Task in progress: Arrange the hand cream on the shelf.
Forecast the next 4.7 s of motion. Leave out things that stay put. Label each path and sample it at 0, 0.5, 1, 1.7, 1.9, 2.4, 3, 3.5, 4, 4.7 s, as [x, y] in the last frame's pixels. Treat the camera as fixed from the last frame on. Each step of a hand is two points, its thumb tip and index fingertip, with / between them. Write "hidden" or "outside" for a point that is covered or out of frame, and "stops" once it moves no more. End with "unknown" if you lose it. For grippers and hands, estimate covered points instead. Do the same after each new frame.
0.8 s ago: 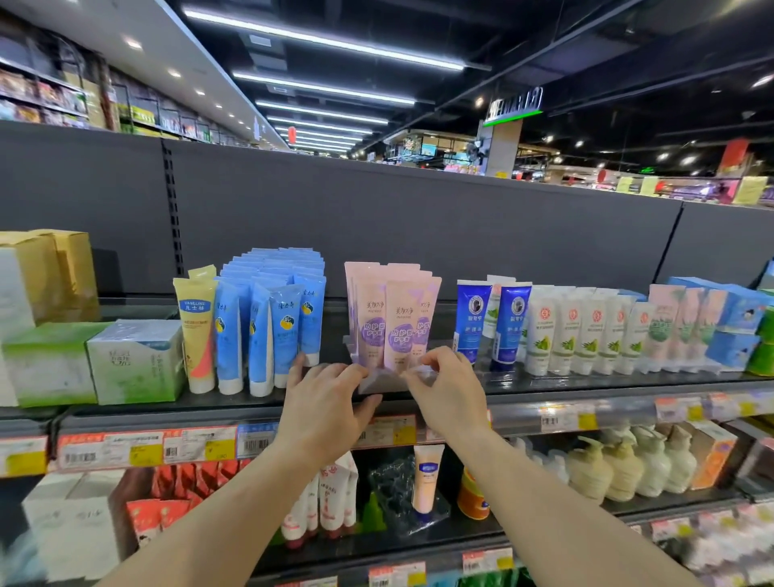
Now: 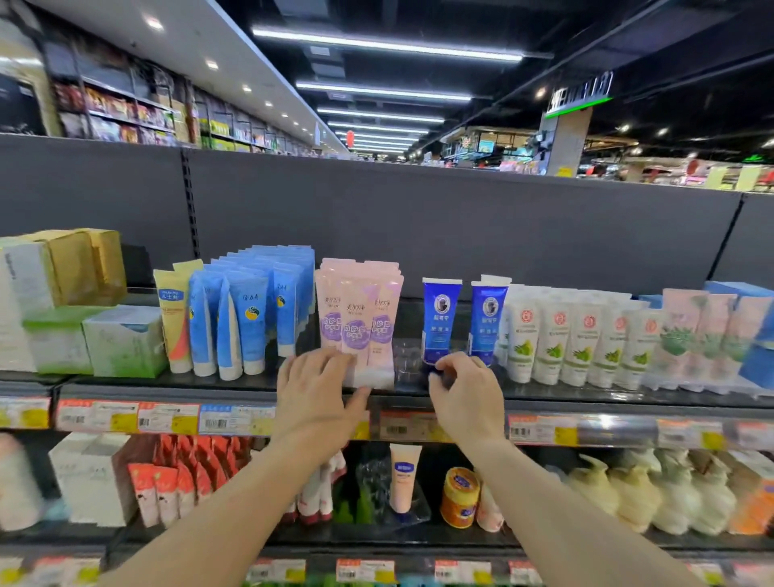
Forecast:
left hand: [367, 387]/[353, 358] [449, 393]/[423, 352] [462, 398]/[435, 360] [572, 422]/[543, 376] [559, 422]/[532, 374] [560, 409]/[530, 374] [569, 399]/[536, 380] [610, 383]/[579, 365] [721, 403]/[666, 367] [731, 414]/[678, 371]
right hand: [430, 372]/[433, 365] [484, 375]/[487, 362] [494, 381]/[493, 369] [596, 394]/[592, 381] [573, 385]/[574, 374] [617, 386]/[630, 388] [648, 389]/[654, 384] [699, 387]/[694, 380] [759, 391]/[746, 382] [757, 394]/[758, 377]

